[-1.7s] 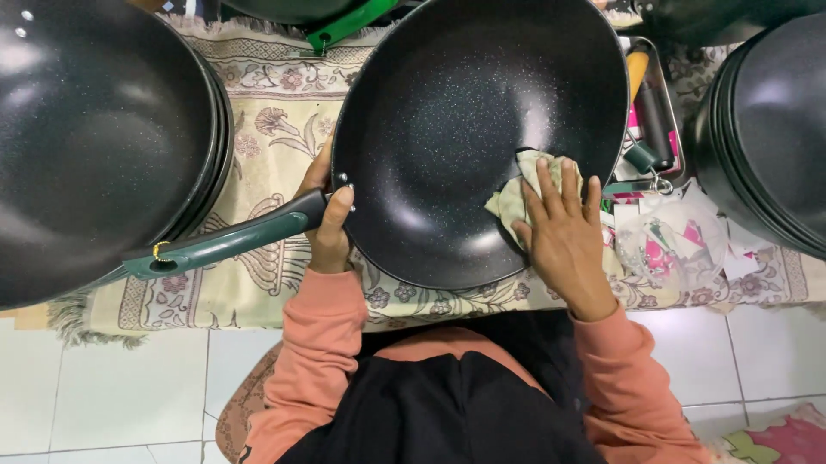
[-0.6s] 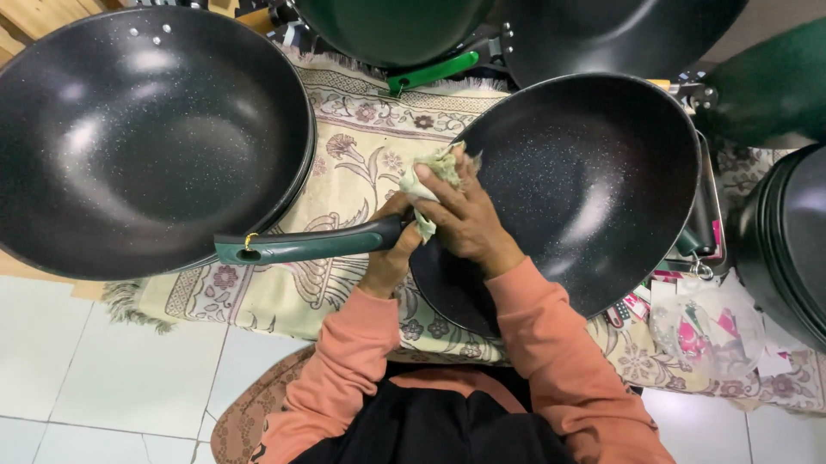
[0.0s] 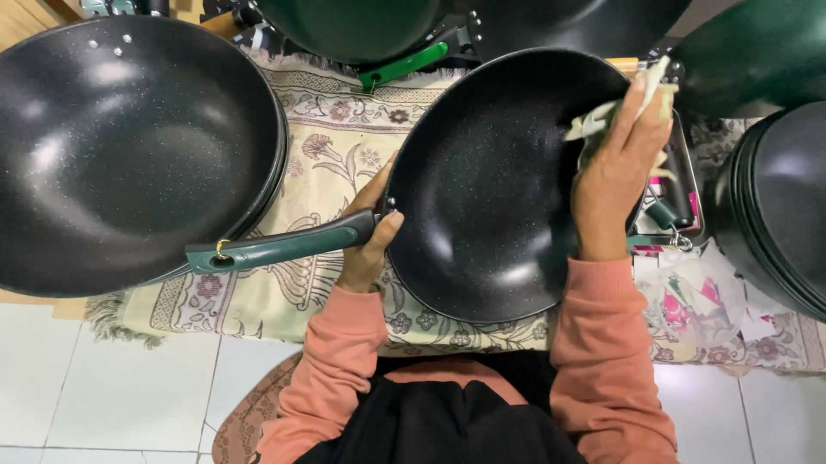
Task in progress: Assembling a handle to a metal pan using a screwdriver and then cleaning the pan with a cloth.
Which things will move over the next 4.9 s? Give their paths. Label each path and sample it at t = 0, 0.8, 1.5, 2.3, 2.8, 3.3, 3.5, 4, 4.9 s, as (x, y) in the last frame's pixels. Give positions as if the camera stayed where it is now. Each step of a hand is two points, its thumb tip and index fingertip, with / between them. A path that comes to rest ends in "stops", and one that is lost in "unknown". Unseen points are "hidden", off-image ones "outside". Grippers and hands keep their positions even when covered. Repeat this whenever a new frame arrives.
black speckled wok with green handle: (516, 184) (527, 181) (530, 188) (524, 183) (516, 185) (497, 199) (484, 215) (454, 236) (543, 316)
pale green cleaning cloth: (626, 116) (516, 153) (557, 243) (447, 274) (386, 239) (507, 271) (469, 316) (461, 345) (699, 217)
left hand: (399, 212)/(397, 153) (403, 217)/(393, 165) (399, 226)/(389, 175) (386, 227)/(390, 166) (372, 245)/(375, 174) (388, 244)/(366, 197) (370, 259)/(344, 219) (353, 314)/(345, 292) (346, 285)/(372, 243)
right hand: (621, 127)/(641, 85) (480, 180)/(515, 127) (536, 266)/(550, 231) (447, 303)/(451, 253) (396, 275)/(378, 238) (496, 296)/(498, 264) (472, 343)/(458, 316) (469, 388)/(459, 350) (716, 277)/(693, 231)

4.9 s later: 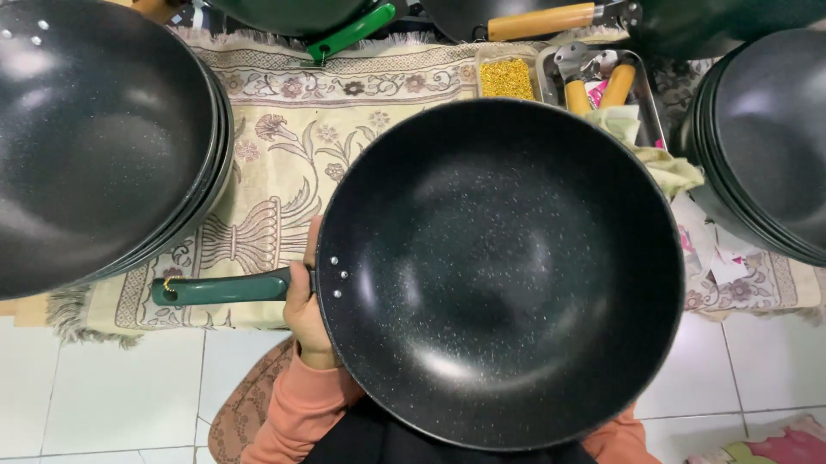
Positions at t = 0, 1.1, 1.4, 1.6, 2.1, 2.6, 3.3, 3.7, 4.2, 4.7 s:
black speckled wok with green handle: (499, 273) (489, 186) (464, 155) (460, 151) (439, 150) (420, 163) (380, 168) (389, 134) (392, 134) (401, 134)
pale green cleaning cloth: (652, 157) hidden hidden (446, 318) (570, 226) (550, 196) (502, 180) (517, 213) (495, 246) (492, 273)
left hand: (296, 260)/(320, 215) (328, 248)/(299, 208) (317, 233)/(303, 194) (338, 235)/(315, 213) (320, 245)/(296, 226) (305, 256)/(298, 224) (431, 291)/(424, 263) (478, 250)/(498, 232) (439, 223)/(456, 221) (438, 225)/(455, 225)
right hand: (670, 217)/(649, 173) (600, 216)/(591, 192) (609, 213)/(598, 183) (600, 213)/(589, 182) (569, 233)/(600, 211) (555, 209)/(590, 173) (506, 204)/(534, 161) (544, 225)/(540, 183) (498, 272)/(493, 223) (507, 272)/(501, 285)

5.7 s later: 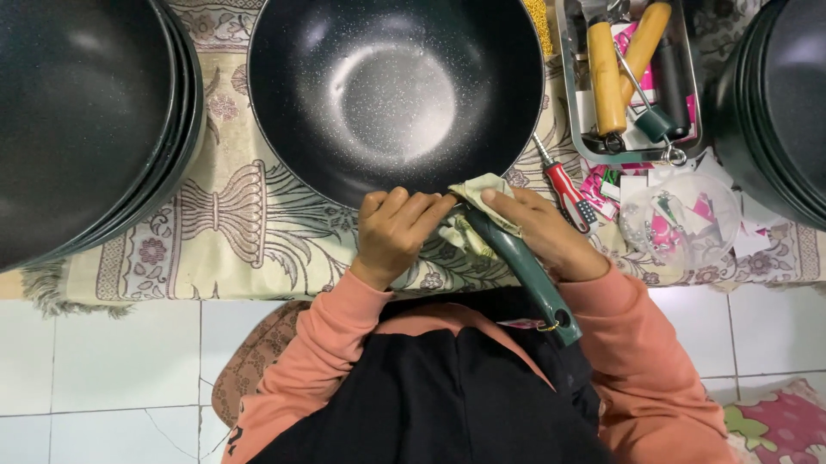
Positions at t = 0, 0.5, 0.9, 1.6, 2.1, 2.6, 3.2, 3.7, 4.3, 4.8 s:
pale green cleaning cloth: (480, 210) (463, 219) (513, 172) (503, 156) (513, 142) (503, 262) (503, 253) (516, 239) (494, 166) (471, 199)
left hand: (439, 194)/(456, 193) (438, 202)/(440, 206) (437, 195)/(446, 199) (441, 195)/(453, 195) (440, 195)/(452, 195) (438, 195)/(449, 199) (434, 202)/(445, 203) (413, 210)/(420, 217) (380, 215)/(385, 218) (323, 220)/(324, 181)
right hand: (480, 193)/(474, 213) (460, 222)/(456, 212) (518, 176)/(514, 173) (508, 148)/(504, 146) (521, 131)/(513, 125) (500, 279)/(494, 276) (496, 280)/(502, 217) (513, 253)/(524, 226) (488, 177)/(491, 157) (458, 212)/(464, 197)

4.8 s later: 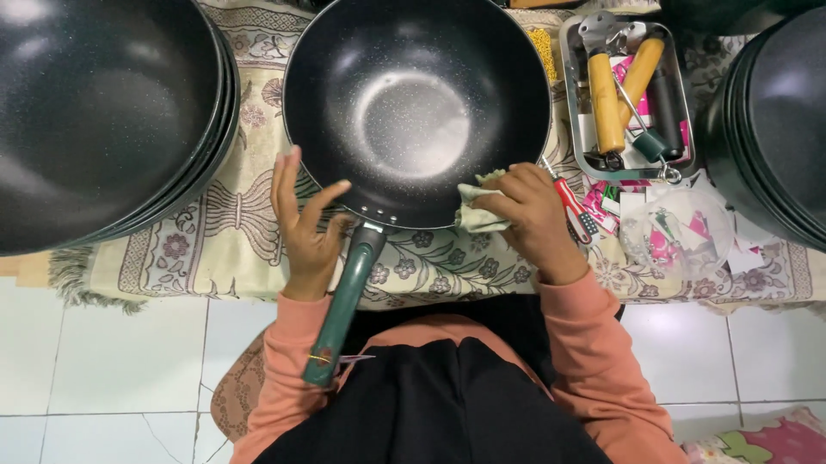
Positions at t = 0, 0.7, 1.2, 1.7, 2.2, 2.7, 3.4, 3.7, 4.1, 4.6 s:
black speckled wok with green handle: (417, 106) (427, 125) (423, 137) (425, 143) (423, 158) (426, 194) (426, 223) (422, 221) (420, 226) (409, 240)
pale green cleaning cloth: (481, 205) (456, 254) (490, 258) (563, 135) (551, 118) (534, 125) (390, 98) (310, 184) (366, 111) (522, 146)
left hand: (346, 216)/(348, 182) (326, 196)/(302, 182) (325, 206)/(278, 177) (333, 225)/(278, 188) (328, 228)/(267, 184) (316, 244)/(272, 193) (315, 247)/(279, 191) (310, 249)/(250, 192) (313, 250)/(250, 191) (273, 205)/(238, 104)
right hand: (469, 217)/(475, 204) (458, 260)/(448, 252) (483, 272)/(474, 260) (561, 148)/(580, 114) (550, 132)/(553, 119) (550, 143)/(548, 121) (408, 98)/(379, 89) (308, 212)/(269, 210) (388, 124)/(338, 108) (508, 147)/(498, 144)

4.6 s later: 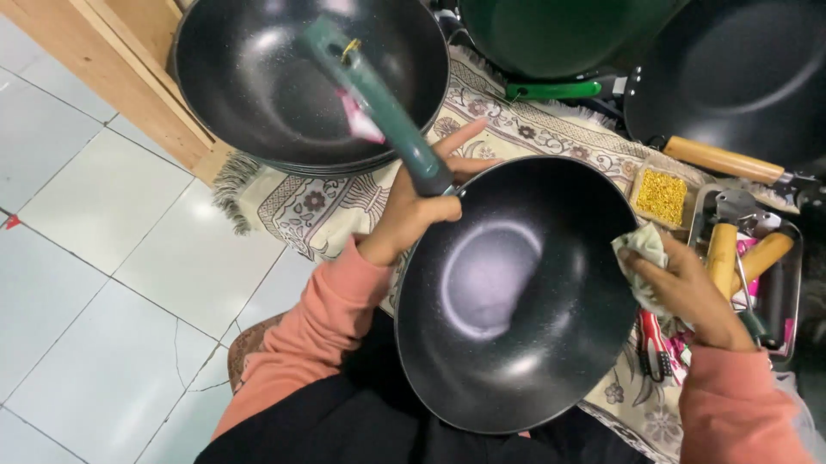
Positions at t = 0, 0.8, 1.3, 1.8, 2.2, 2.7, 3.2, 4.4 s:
black speckled wok with green handle: (519, 291) (390, 90) (299, 27) (312, 56) (314, 57) (363, 66) (480, 122) (480, 122)
pale green cleaning cloth: (643, 264) (538, 189) (445, 135) (439, 134) (447, 145) (577, 257) (648, 302) (673, 310)
left hand: (462, 212)/(489, 135) (247, 172)/(153, 29) (163, 61)/outside (198, 87)/(165, 13) (199, 90)/(160, 18) (263, 112)/(253, 67) (546, 275)/(571, 244) (636, 364)/(673, 353)
right hand: (630, 259)/(619, 253) (520, 176)/(528, 166) (422, 113)/(434, 85) (419, 117)/(443, 90) (436, 122)/(445, 94) (563, 262)/(577, 234) (617, 308)/(666, 292) (720, 411)/(732, 390)

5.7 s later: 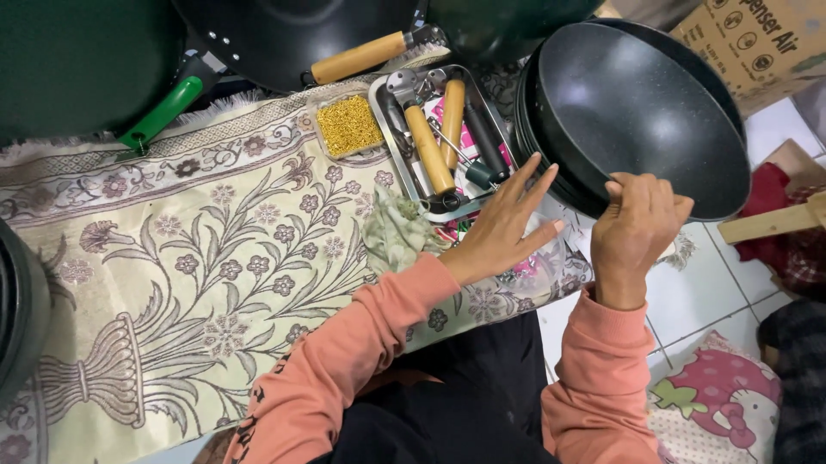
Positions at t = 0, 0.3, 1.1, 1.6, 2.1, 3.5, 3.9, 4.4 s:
black speckled wok without handle: (641, 122) (643, 123) (632, 187) (329, 261) (223, 248) (205, 207) stops
left hand: (561, 226)/(555, 166) (565, 225)/(557, 164) (439, 235)/(406, 135) (272, 374)/(275, 386) (237, 366)/(255, 369) (263, 305)/(274, 303) (396, 340)/(405, 320) (475, 314)/(499, 281)
right hand: (617, 176)/(613, 184) (594, 179)/(615, 185) (618, 324)/(649, 327) (437, 316)/(434, 331) (343, 252)/(349, 264) (377, 274)/(373, 248) (513, 253)/(507, 240) (502, 272)/(490, 244)

